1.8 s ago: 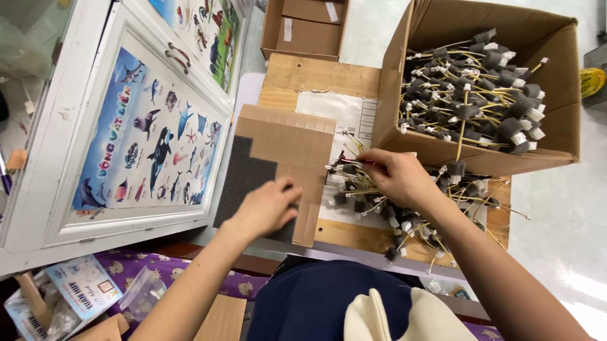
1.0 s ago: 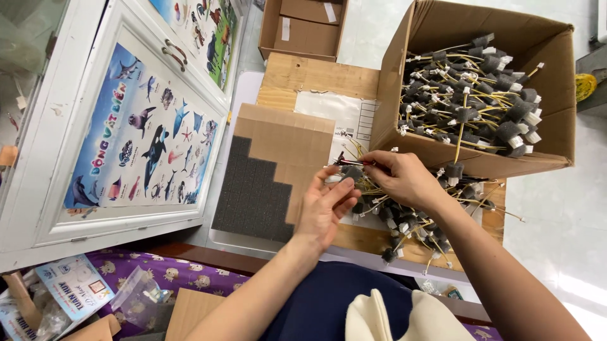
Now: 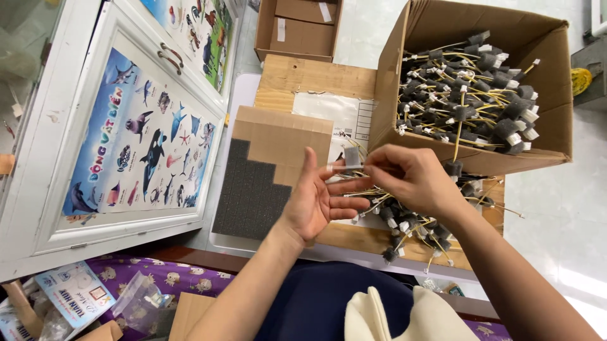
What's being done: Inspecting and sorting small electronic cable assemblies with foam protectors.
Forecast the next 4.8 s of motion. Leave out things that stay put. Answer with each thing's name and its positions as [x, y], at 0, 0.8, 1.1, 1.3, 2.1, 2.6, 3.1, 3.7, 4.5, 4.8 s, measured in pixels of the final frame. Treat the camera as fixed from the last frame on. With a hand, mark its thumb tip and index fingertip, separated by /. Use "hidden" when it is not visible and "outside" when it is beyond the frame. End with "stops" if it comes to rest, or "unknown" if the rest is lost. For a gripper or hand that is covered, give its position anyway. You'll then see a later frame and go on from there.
yellow-wire cable with white connectors: [362, 168] [374, 181] [370, 189] [379, 179] hidden hidden hidden hidden hidden hidden
yellow-wire cable with white connectors: hidden hidden hidden hidden hidden [352, 174] [348, 161] [365, 159] stops
small gray foam square: [352, 157] [362, 180] [360, 189] hidden hidden hidden hidden hidden hidden hidden
small gray foam square: [267, 173] [267, 173] [267, 173] [267, 173] [267, 173] [267, 173] [267, 173] [264, 169] [349, 169] [350, 166]
left hand: [309, 149]/[358, 162] [355, 191]/[350, 133] [364, 194]/[362, 144] [370, 179]/[371, 145] [368, 194]/[368, 189] [341, 177]/[343, 177] [322, 158]/[323, 155] [272, 179]/[274, 161] [343, 178]/[342, 175] [345, 174]/[344, 173]
right hand: [370, 166]/[371, 163] [379, 181]/[380, 188] [379, 188]/[379, 199] [391, 177]/[389, 190] [366, 192]/[361, 155] [387, 206]/[361, 154] [357, 165]/[356, 156] stops

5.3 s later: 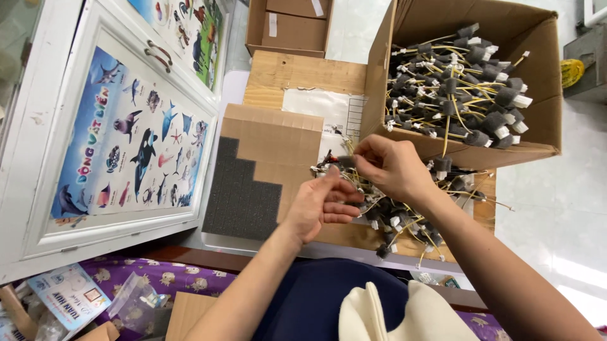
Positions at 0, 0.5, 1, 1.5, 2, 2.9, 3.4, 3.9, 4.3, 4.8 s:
yellow-wire cable with white connectors: [358, 162] [358, 173] [361, 176] [404, 144] hidden hidden hidden hidden hidden hidden
yellow-wire cable with white connectors: hidden hidden hidden hidden [387, 184] [361, 159] [360, 162] [361, 161] [362, 162] [360, 173]
small gray foam square: [346, 162] [347, 173] [352, 176] [388, 142] hidden hidden hidden hidden hidden hidden
small gray foam square: [233, 149] [233, 149] [233, 149] [233, 149] [233, 149] [235, 145] [265, 144] [346, 166] [350, 162] [348, 171]
left hand: [330, 167]/[347, 186] [352, 177]/[355, 151] [352, 191]/[342, 130] [351, 177]/[349, 152] [387, 189]/[387, 181] [239, 151]/[243, 133] [264, 153]/[255, 149] [344, 172]/[342, 171] [331, 168]/[340, 178] [349, 176]/[344, 150]
right hand: [359, 162]/[362, 158] [364, 175]/[363, 174] [367, 175]/[367, 181] [406, 140]/[400, 143] [405, 141]/[401, 112] [359, 163]/[353, 144] [358, 166]/[356, 157] [361, 165]/[359, 156] [362, 159]/[365, 157] [366, 178]/[365, 174]

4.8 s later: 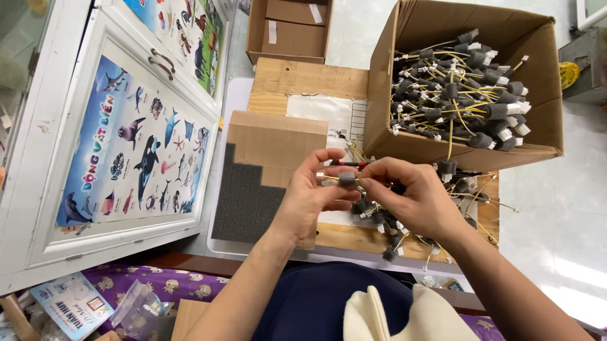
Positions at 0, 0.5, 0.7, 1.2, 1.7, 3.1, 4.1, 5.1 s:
yellow-wire cable with white connectors: [359, 179] [361, 188] [387, 164] hidden hidden hidden hidden hidden
yellow-wire cable with white connectors: hidden hidden hidden [392, 191] [339, 162] [360, 167] [358, 176] [350, 189]
small gray foam square: [347, 178] [350, 188] [371, 163] hidden hidden hidden hidden hidden
small gray foam square: [255, 175] [255, 175] [255, 175] [255, 175] [255, 175] [349, 171] [349, 176] [338, 190]
left hand: [348, 182]/[343, 156] [355, 198]/[345, 142] [355, 184]/[349, 148] [393, 198]/[386, 194] [329, 155]/[331, 158] [343, 177]/[339, 177] [351, 181]/[355, 164] [330, 179]/[325, 148]
right hand: [365, 184]/[364, 180] [368, 185]/[370, 197] [390, 162]/[388, 169] [407, 127]/[400, 110] [344, 165]/[345, 159] [358, 170]/[358, 160] [362, 180]/[366, 178] [356, 197]/[352, 188]

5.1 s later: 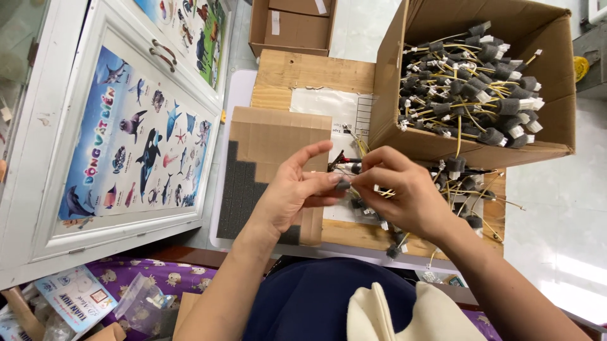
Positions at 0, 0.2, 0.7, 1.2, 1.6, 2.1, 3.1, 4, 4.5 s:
yellow-wire cable with white connectors: [355, 184] [349, 194] [354, 191] [352, 185] [383, 158] [406, 166] [500, 5] hidden hidden
yellow-wire cable with white connectors: hidden hidden hidden hidden hidden [345, 201] [327, 186] [357, 183] [355, 162]
small gray foam square: [343, 185] [335, 195] [341, 193] [337, 183] [402, 131] [434, 125] outside hidden hidden
left hand: [334, 173]/[329, 142] [336, 179]/[337, 153] [350, 202]/[339, 138] [328, 188]/[322, 139] [372, 188]/[362, 165] [363, 189]/[369, 187] [336, 168]/[340, 173] [361, 180]/[373, 189] [278, 167]/[281, 162]
right hand: [361, 192]/[357, 183] [360, 201]/[346, 191] [355, 192]/[355, 188] [347, 188]/[346, 191] [398, 145]/[394, 144] [422, 144]/[413, 145] [518, 37]/[486, 15] [365, 166]/[352, 174] [348, 166]/[350, 161]

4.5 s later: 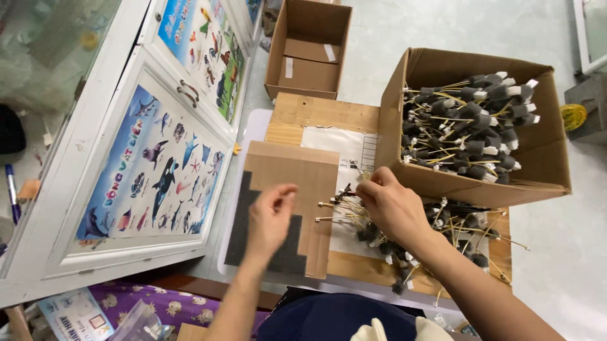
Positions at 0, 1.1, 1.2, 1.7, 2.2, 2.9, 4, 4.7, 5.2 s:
yellow-wire cable with white connectors: [365, 192] [368, 196] [369, 194] [372, 197] [376, 192] [382, 211] hidden hidden hidden
yellow-wire cable with white connectors: hidden hidden hidden hidden hidden hidden [397, 209] [383, 187] [367, 191]
small gray foam square: [247, 180] [350, 208] [359, 204] [360, 202] [365, 194] [370, 205] hidden hidden hidden
left hand: [292, 195]/[294, 191] [343, 215]/[342, 218] [351, 212]/[351, 215] [355, 205]/[353, 210] [348, 201]/[362, 220] [348, 192]/[366, 185] [393, 215]/[401, 200] [344, 192]/[336, 175] [296, 226]/[300, 203]
right hand: [359, 196]/[360, 192] [366, 199]/[364, 193] [367, 199]/[364, 193] [370, 200]/[367, 194] [375, 194]/[378, 189] [391, 220]/[386, 208] [441, 181]/[438, 174] [382, 191]/[380, 185] [365, 197]/[359, 189]

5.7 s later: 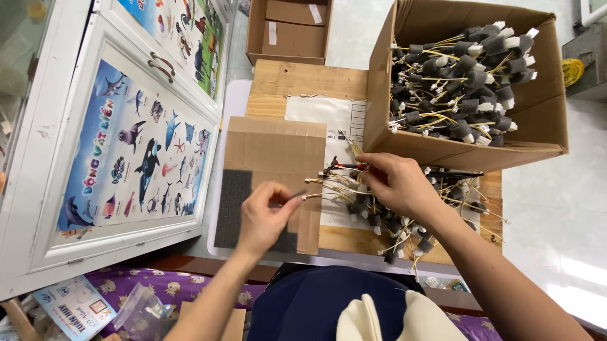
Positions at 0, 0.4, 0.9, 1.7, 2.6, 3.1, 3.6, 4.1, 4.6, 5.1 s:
yellow-wire cable with white connectors: [362, 170] [362, 172] [363, 173] [364, 172] [363, 191] [369, 197] [314, 171] [231, 160] hidden hidden
yellow-wire cable with white connectors: hidden hidden hidden hidden hidden hidden hidden [340, 153] [428, 165] [437, 168]
small gray foam square: [297, 193] [347, 177] [352, 175] [353, 170] [354, 182] [362, 194] hidden hidden hidden hidden
left hand: [299, 204]/[289, 197] [341, 184]/[339, 181] [346, 174]/[340, 176] [319, 153]/[351, 171] [342, 165]/[355, 168] [360, 204]/[365, 154] [331, 177]/[324, 157] [250, 154]/[230, 139] [492, 65]/[489, 46] [419, 171]/[419, 162]
right hand: [362, 175]/[359, 157] [361, 177]/[355, 157] [363, 183]/[361, 163] [367, 171]/[366, 171] [367, 196]/[366, 191] [372, 191]/[371, 197] [342, 209]/[345, 159] [333, 143]/[327, 137] [419, 166]/[407, 154] [421, 164]/[408, 149]

